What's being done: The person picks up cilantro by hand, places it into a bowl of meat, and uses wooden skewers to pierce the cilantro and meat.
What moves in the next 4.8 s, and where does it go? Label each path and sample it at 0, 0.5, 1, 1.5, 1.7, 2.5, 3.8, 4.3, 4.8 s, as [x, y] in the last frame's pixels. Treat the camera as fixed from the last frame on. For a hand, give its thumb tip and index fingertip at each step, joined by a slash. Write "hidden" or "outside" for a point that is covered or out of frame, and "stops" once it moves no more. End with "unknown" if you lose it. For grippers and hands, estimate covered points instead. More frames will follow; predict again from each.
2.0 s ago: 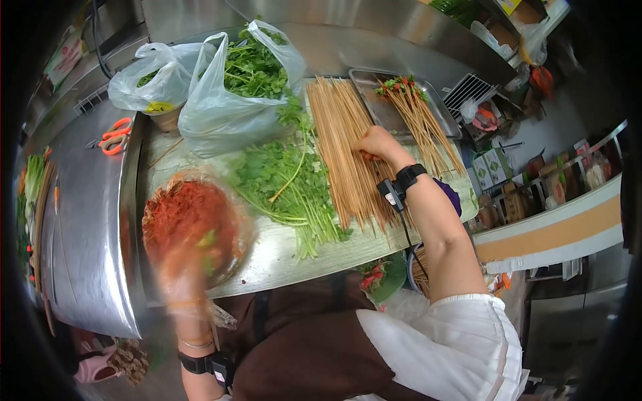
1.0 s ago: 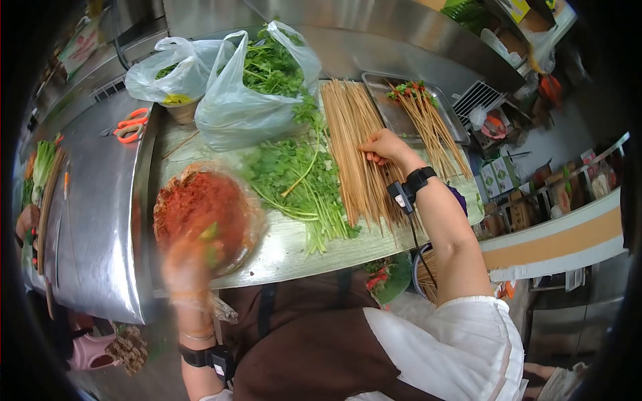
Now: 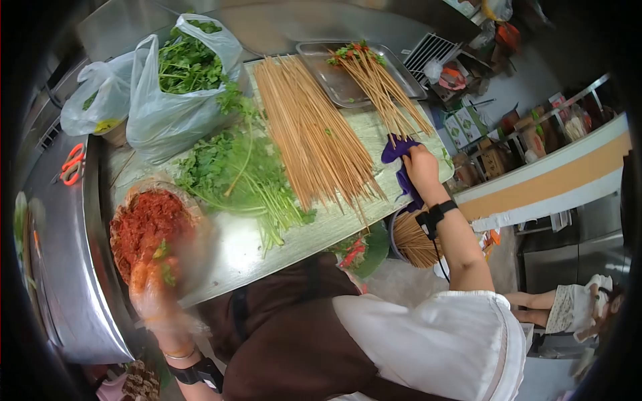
meat and cilantro roll: [162, 258] [157, 260] [147, 262] [123, 256] [118, 271] [145, 279] [135, 268] [108, 267] [95, 282]
pair of wooden skewers: hidden hidden hidden [230, 173] [210, 194] [222, 186] [223, 156] [247, 281] [222, 283]
left hand: [155, 267]/[150, 251] [153, 267]/[149, 255] [147, 266]/[150, 255] [136, 263]/[133, 245] [140, 265]/[135, 248] [161, 265]/[159, 252] [152, 266]/[155, 246] [131, 270]/[130, 247] [139, 277]/[133, 252]
right hand: [408, 157]/[412, 155] [330, 133]/[335, 129] [303, 113]/[308, 120] [234, 157]/[230, 160] [195, 228]/[192, 227] [203, 189]/[194, 206] [182, 198]/[184, 209] [194, 273]/[184, 268] [197, 289]/[189, 270]

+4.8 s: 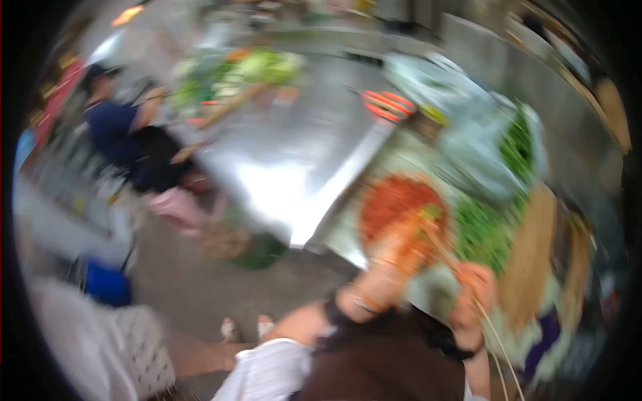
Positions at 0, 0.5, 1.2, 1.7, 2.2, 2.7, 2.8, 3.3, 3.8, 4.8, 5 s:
meat and cilantro roll: [428, 215] [429, 217] [532, 155] [582, 222] [573, 228] [573, 228] [573, 228] [573, 228] hidden hidden hidden
pair of wooden skewers: [475, 301] [471, 276] [557, 246] [576, 277] hidden hidden hidden hidden hidden hidden hidden
cilantro sprig: [508, 231] [508, 231] [508, 231] [508, 231] [508, 231] [517, 228] [496, 240] [471, 256] [451, 243] [450, 275] [456, 275]
left hand: [412, 237]/[420, 219] [415, 216]/[421, 207] [409, 218]/[406, 200] [411, 224]/[402, 198] [405, 221]/[403, 200] [406, 223]/[409, 207] [408, 225]/[412, 209] [464, 272]/[471, 248] [450, 247]/[452, 248] [411, 259]/[416, 252] [386, 208]/[382, 210]
right hand: [462, 290]/[460, 274] [468, 265]/[458, 259] [566, 293]/[564, 273] [585, 254]/[583, 250] [523, 238]/[522, 234] [529, 229]/[525, 216] [521, 236]/[514, 225] [486, 255]/[484, 250] [465, 256]/[469, 243] [464, 278]/[467, 272] [470, 280]/[473, 275]

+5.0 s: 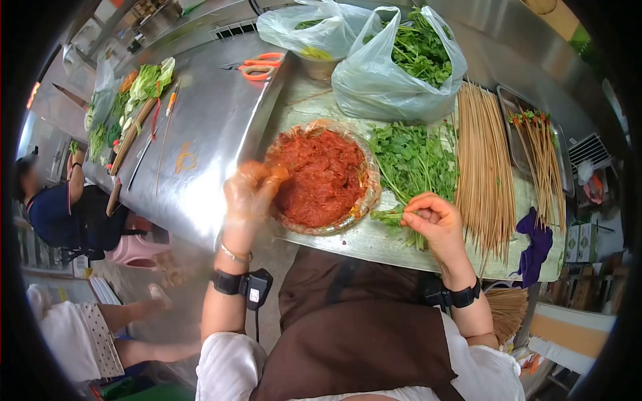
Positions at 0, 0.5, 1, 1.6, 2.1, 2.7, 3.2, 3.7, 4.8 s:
cilantro sprig: [391, 216] [394, 222] [393, 221] [397, 217] [345, 230] [353, 196] [335, 185] [323, 182] [339, 171]
marinated meat slice: hidden [313, 170] [307, 187] [290, 169] [313, 189] [331, 201] [323, 188] [311, 188] [325, 179]
pair of wooden skewers: hidden hidden hidden hidden hidden hidden [486, 163] [497, 157] [461, 201]
left hand: [278, 173]/[274, 177] [325, 162]/[311, 162] [294, 179]/[304, 171] [298, 173]/[301, 170] [314, 190]/[322, 180] [333, 200]/[332, 190] [315, 188]/[313, 179] [307, 188]/[305, 174] [314, 183]/[318, 170]
right hand: [407, 217]/[409, 211] [409, 222]/[410, 215] [409, 220]/[410, 214] [414, 217]/[418, 209] [369, 228]/[369, 218] [380, 195]/[383, 185] [482, 164]/[486, 168] [498, 150]/[498, 155] [396, 190]/[380, 193]

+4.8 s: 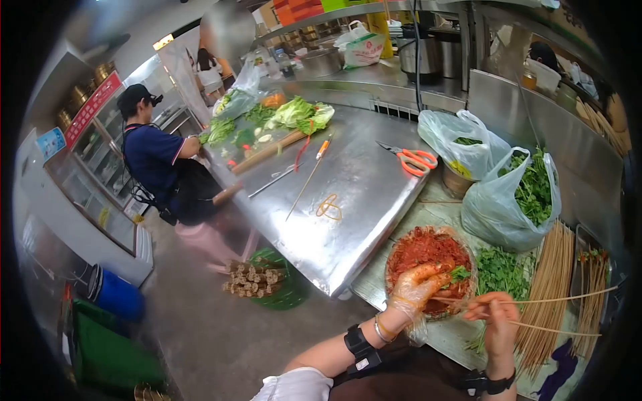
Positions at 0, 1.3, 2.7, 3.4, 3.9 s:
cilantro sprig: [457, 275] [445, 289] [439, 261] stops
marinated meat slice: [446, 277] [456, 289] [444, 271] stops
pair of wooden skewers: [532, 314] [547, 291] [512, 350] [496, 369] [500, 345]
left hand: [439, 277]/[443, 269] [447, 280]/[454, 277] [436, 272]/[439, 260] [435, 272]/[437, 260] [441, 265]/[441, 253]
right hand: [498, 299]/[486, 299] [522, 281]/[508, 284] [489, 319]/[484, 311] [471, 311]/[467, 303] [472, 307]/[471, 298]

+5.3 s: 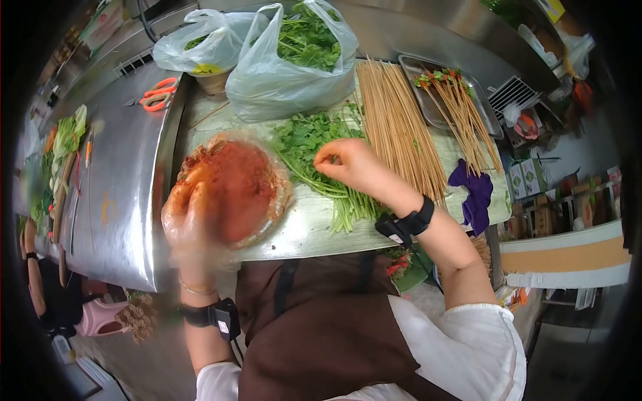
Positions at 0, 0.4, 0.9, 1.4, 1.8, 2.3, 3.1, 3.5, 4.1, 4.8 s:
long cilantro stalk: [326, 168] [319, 166] [335, 112] [343, 112] hidden hidden hidden hidden hidden hidden
small cilantro sprig: hidden hidden [328, 91] [284, 128] [283, 179] [295, 202] [278, 198] [256, 199] [272, 210] [315, 208]
left hand: [203, 186]/[201, 174] [195, 200]/[195, 185] [244, 189]/[242, 175] [289, 171]/[291, 176] [284, 199]/[286, 210] [287, 212]/[292, 216] [275, 213]/[270, 197] [257, 199]/[258, 188] [241, 214]/[233, 199] [199, 198]/[189, 198]
right hand: [321, 169]/[320, 162] [310, 160]/[311, 158] [343, 110]/[343, 110] [339, 122]/[342, 123] [302, 164]/[294, 146] [290, 190]/[287, 187] [280, 187]/[276, 175] [271, 193]/[270, 184] [285, 203]/[283, 195] [326, 205]/[325, 198]

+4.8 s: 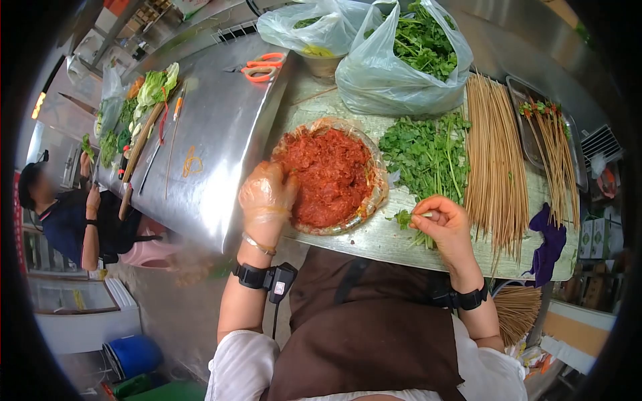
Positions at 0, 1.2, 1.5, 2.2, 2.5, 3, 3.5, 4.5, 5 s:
small cilantro sprig: [406, 219] [400, 221] [363, 206] [347, 191] [339, 188] [337, 188] [328, 162] [342, 195] [334, 192]
marinated meat slice: hidden [298, 166] [311, 181] [333, 198] [327, 192] [328, 197] [325, 173] [332, 200] [330, 196]
pair of wooden skewers: hidden hidden hidden hidden [499, 164] [509, 171] [445, 163] [445, 161] [475, 169]
left hand: [292, 177]/[282, 175] [304, 174]/[309, 166] [312, 179]/[321, 171] [331, 199]/[333, 188] [324, 192]/[325, 184] [324, 192]/[325, 184] [315, 178]/[312, 164] [322, 204]/[324, 191] [314, 198]/[322, 180]
right hand: [417, 219]/[419, 212] [411, 222]/[413, 213] [382, 211]/[383, 203] [409, 167]/[410, 154] [502, 160]/[509, 157] [507, 158]/[508, 163] [419, 176]/[414, 170] [415, 150]/[396, 161] [412, 158]/[396, 172]

